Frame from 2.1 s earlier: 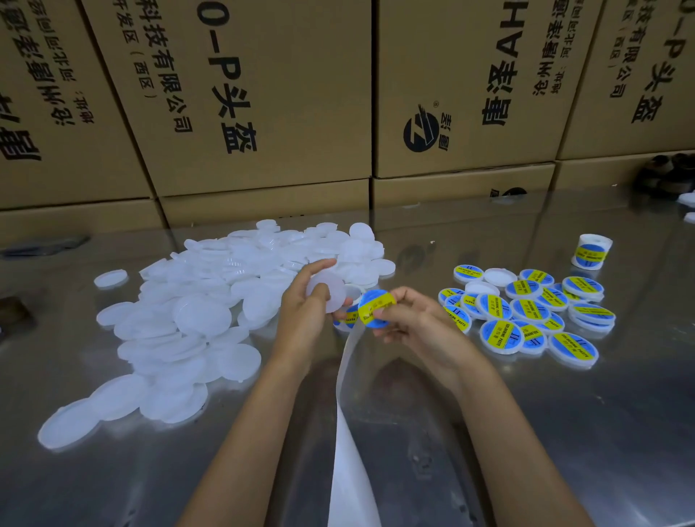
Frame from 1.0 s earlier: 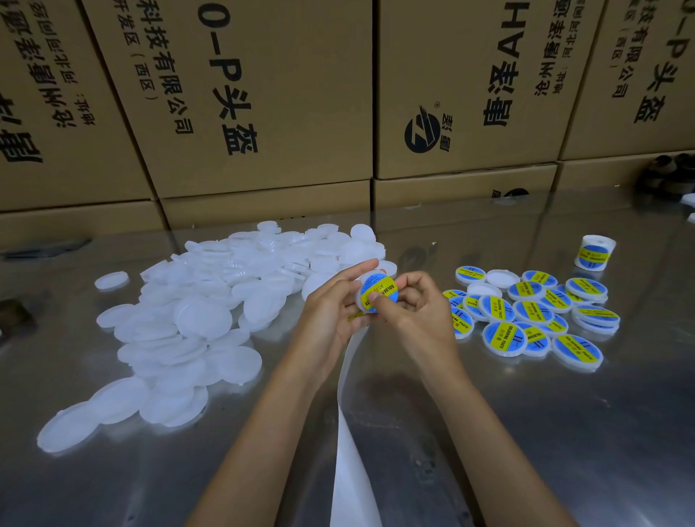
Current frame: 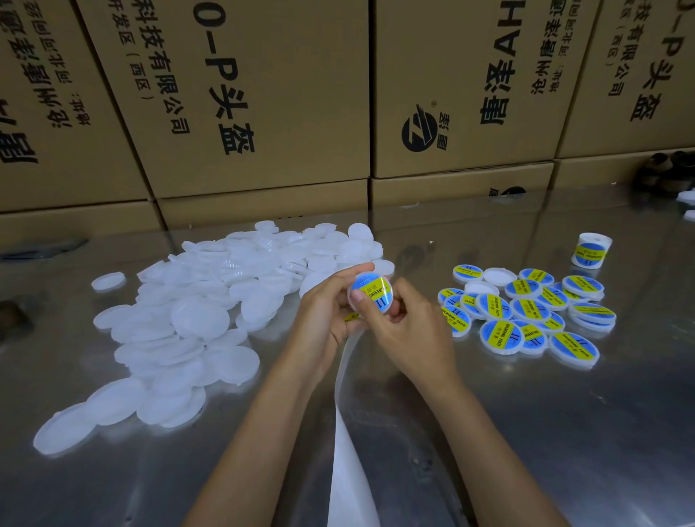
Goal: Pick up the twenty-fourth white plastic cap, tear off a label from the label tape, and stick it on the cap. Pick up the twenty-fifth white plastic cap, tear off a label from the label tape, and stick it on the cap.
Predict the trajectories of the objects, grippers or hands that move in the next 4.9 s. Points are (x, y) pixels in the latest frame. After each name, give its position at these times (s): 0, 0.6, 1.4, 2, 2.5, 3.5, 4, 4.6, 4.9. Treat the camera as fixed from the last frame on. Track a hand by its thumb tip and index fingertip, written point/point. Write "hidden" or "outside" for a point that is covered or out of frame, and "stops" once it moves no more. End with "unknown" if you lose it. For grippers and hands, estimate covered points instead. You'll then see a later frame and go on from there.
white plastic cap: (370, 293) (370, 302) (372, 305) (352, 298) (364, 296) (368, 291) (440, 284) (463, 367) (463, 367)
left hand: (355, 279)/(374, 269) (379, 311)/(376, 275) (381, 311)/(377, 270) (353, 276)/(347, 282) (378, 312)/(373, 273) (370, 304)/(369, 264) (318, 299)/(329, 278) (264, 310)/(254, 284) (253, 308)/(238, 293)
right hand: (356, 293)/(383, 306) (393, 282)/(381, 300) (395, 282)/(388, 308) (353, 299)/(367, 321) (388, 284)/(382, 320) (385, 284)/(374, 329) (443, 291)/(417, 303) (409, 307)/(401, 304) (374, 308)/(379, 295)

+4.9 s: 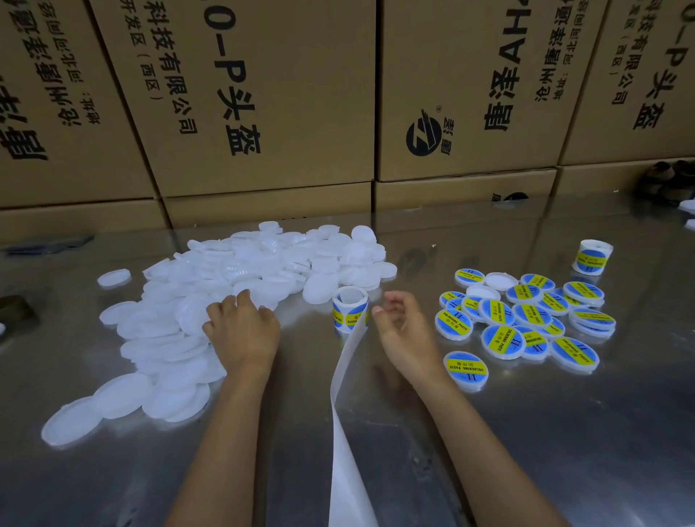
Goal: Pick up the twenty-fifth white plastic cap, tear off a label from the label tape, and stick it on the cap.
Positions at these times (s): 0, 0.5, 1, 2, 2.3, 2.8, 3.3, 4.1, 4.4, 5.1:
white plastic cap: hidden (269, 310) (289, 290) (336, 308) (330, 309) (327, 312) (324, 312) (321, 311) (317, 310) (355, 296)
round blue and yellow label: hidden hidden hidden hidden (351, 334) (352, 337) (351, 337) (356, 340) (373, 350) (378, 294)
left hand: (258, 307)/(243, 292) (259, 314)/(259, 300) (297, 289)/(297, 291) (370, 304)/(352, 296) (348, 319)/(350, 302) (356, 315)/(354, 312) (352, 316)/(348, 311) (348, 316)/(341, 311) (346, 313)/(336, 309) (353, 296)/(366, 271)
right hand: (377, 309)/(382, 296) (350, 319)/(367, 305) (356, 324)/(370, 302) (336, 340)/(357, 322) (353, 325)/(364, 314) (349, 339)/(361, 327) (347, 336)/(360, 327) (351, 341)/(368, 340) (362, 331)/(370, 344) (373, 298)/(384, 293)

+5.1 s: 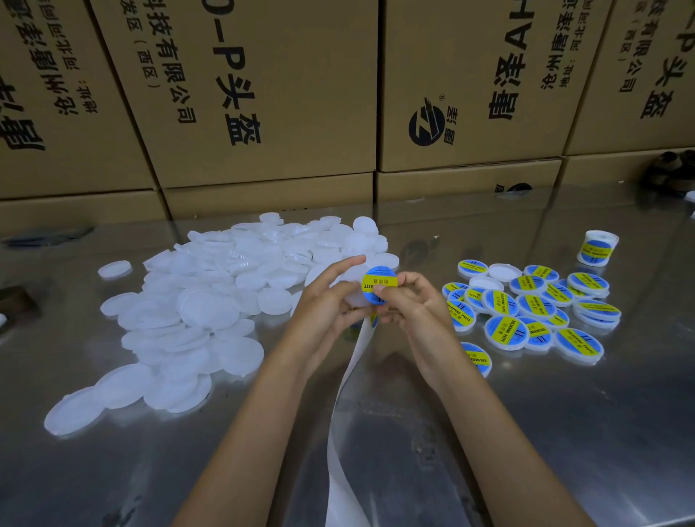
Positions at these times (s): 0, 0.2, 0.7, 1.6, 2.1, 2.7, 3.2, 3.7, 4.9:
white plastic cap: (357, 287) (368, 286) (375, 288) (374, 281) (382, 291) (368, 282) (379, 278) (378, 283) (369, 285)
left hand: (355, 287)/(368, 262) (349, 279)/(372, 261) (357, 282)/(382, 261) (361, 279)/(377, 259) (367, 280)/(393, 267) (364, 280)/(345, 276) (379, 293)/(372, 258) (371, 282)/(366, 266) (366, 280)/(348, 280)
right hand: (375, 288)/(387, 283) (370, 288)/(387, 288) (369, 290)/(390, 287) (353, 287)/(397, 268) (383, 274)/(396, 304) (364, 282)/(376, 310) (388, 276)/(387, 310) (373, 278)/(387, 313) (365, 282)/(362, 298)

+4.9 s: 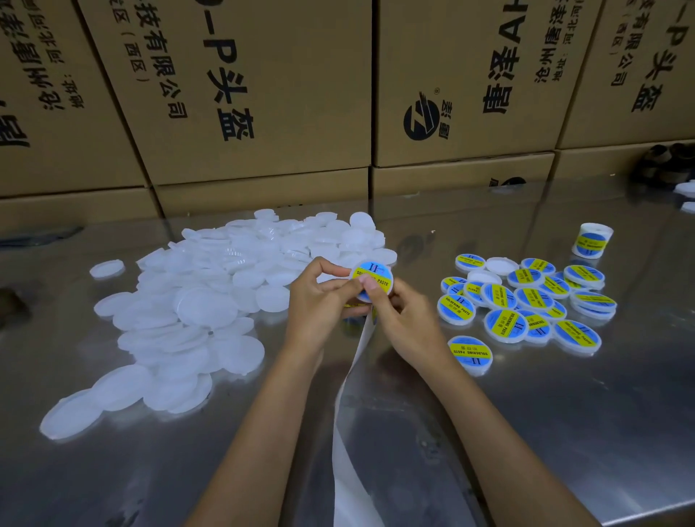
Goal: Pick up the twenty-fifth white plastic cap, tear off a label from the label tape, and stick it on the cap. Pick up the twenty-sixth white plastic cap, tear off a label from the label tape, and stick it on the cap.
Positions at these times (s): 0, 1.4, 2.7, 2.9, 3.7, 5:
white plastic cap: (371, 280) (373, 295) (456, 286) stops
white plastic cap: hidden hidden (310, 301) (314, 304) (314, 282) hidden
roll of label tape: (377, 302) (377, 302) (377, 302) (377, 302) (377, 302) (349, 287)
left hand: (366, 276)/(348, 276) (358, 276)/(367, 274) (285, 291)/(291, 280) (310, 298)/(299, 288) (294, 273)/(304, 270) (354, 305)/(349, 324)
right hand: (366, 278)/(363, 294) (383, 285)/(378, 322) (442, 287)/(432, 284) (435, 292)/(429, 284) (387, 299)/(387, 293) (349, 331)/(368, 317)

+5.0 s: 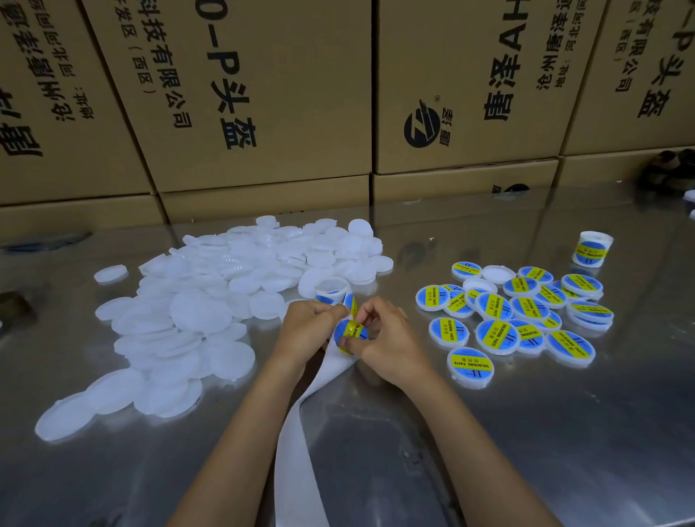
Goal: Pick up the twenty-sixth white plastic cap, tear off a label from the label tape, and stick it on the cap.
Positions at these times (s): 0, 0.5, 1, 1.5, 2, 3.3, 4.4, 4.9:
white plastic cap: hidden hidden (326, 281) (367, 290) (370, 291) (344, 285) (361, 281) (359, 284)
round blue and yellow label: (350, 335) (368, 320) (381, 298) (372, 290) (373, 291) hidden hidden hidden
left hand: (345, 313)/(340, 331) (342, 307)/(341, 323) (320, 293)/(319, 260) (345, 284)/(364, 268) (349, 284)/(368, 267) (342, 283)/(351, 262) (351, 280)/(348, 268) (356, 285)/(345, 268)
right hand: (340, 339)/(358, 324) (379, 317)/(381, 317) (379, 301)/(393, 292) (364, 290)/(385, 279) (365, 291)/(387, 280) (376, 288)/(359, 278) (365, 277)/(367, 297) (371, 281)/(369, 302)

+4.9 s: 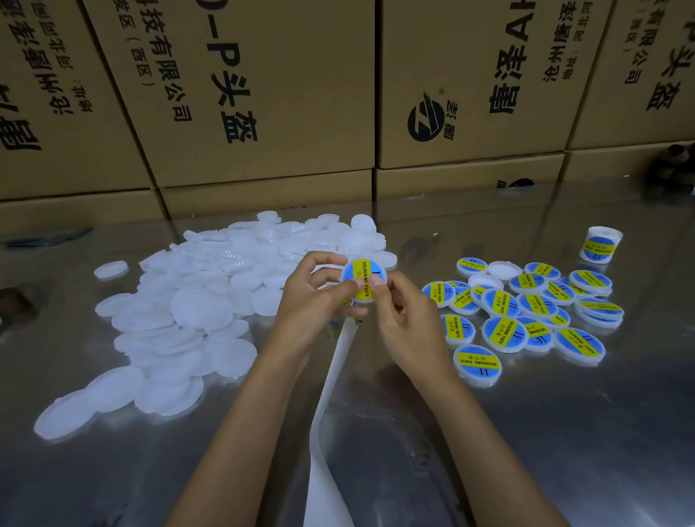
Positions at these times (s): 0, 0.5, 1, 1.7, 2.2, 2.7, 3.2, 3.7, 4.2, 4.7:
white plastic cap: (364, 280) (370, 284) (377, 295) (363, 283) (359, 288) (371, 278) (371, 279) (361, 283) (388, 272) (464, 302)
left hand: (361, 281)/(349, 264) (363, 281)/(362, 268) (368, 277)/(371, 275) (349, 263)/(351, 267) (352, 268)/(346, 278) (353, 276)/(358, 264) (379, 305)/(369, 262) (356, 273)/(354, 268) (336, 260)/(340, 244) (274, 290)/(288, 271)
right hand: (376, 277)/(374, 299) (361, 277)/(367, 291) (393, 269)/(403, 311) (374, 279)/(380, 314) (369, 278)/(375, 309) (381, 278)/(382, 318) (381, 277)/(358, 309) (367, 283)/(385, 314) (390, 276)/(383, 308) (433, 297)/(427, 294)

